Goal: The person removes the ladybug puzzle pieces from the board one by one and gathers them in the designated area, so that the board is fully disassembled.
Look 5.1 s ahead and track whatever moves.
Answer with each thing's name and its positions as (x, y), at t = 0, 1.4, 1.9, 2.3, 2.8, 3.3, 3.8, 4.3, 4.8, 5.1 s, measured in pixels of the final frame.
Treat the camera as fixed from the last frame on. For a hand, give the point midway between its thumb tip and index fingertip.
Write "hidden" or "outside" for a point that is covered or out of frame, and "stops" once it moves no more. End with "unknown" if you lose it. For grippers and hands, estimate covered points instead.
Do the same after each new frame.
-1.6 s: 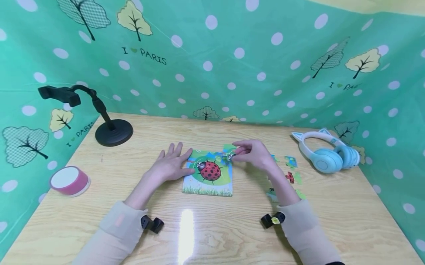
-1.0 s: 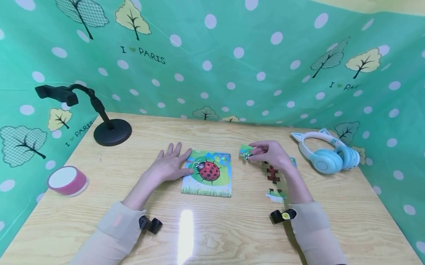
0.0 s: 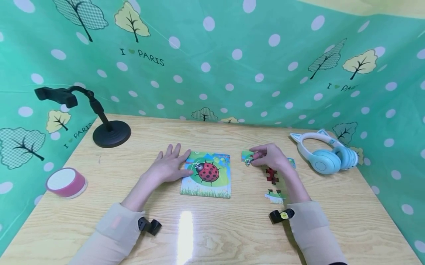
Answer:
right hand: (249, 157) (236, 147) (209, 152) (199, 158) (196, 167) (194, 170) (194, 172) stops

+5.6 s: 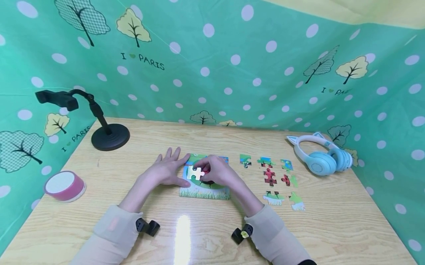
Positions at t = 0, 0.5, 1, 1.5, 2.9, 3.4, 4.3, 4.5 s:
puzzle piece with ladybug head: (195, 173) (195, 173) (195, 173) (195, 173) (195, 172) (196, 167) (237, 167) (244, 169)
right hand: (194, 175) (194, 172) (194, 172) (194, 172) (195, 171) (197, 167) (238, 168) (244, 171)

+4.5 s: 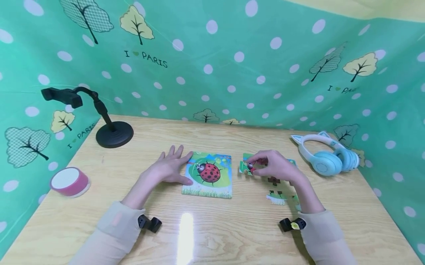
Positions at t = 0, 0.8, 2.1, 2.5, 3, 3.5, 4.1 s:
right hand: (247, 170) (251, 173) (247, 156) (232, 149) (211, 158) (197, 170) (194, 177)

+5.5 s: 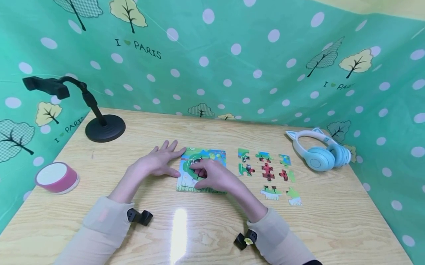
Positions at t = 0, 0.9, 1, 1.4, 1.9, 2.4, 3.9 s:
white and green corner puzzle piece with grass: (187, 183) (188, 180) (189, 180) (188, 179) (189, 179) (191, 177) (246, 188)
right hand: (188, 179) (191, 175) (191, 175) (190, 175) (190, 175) (192, 173) (245, 186)

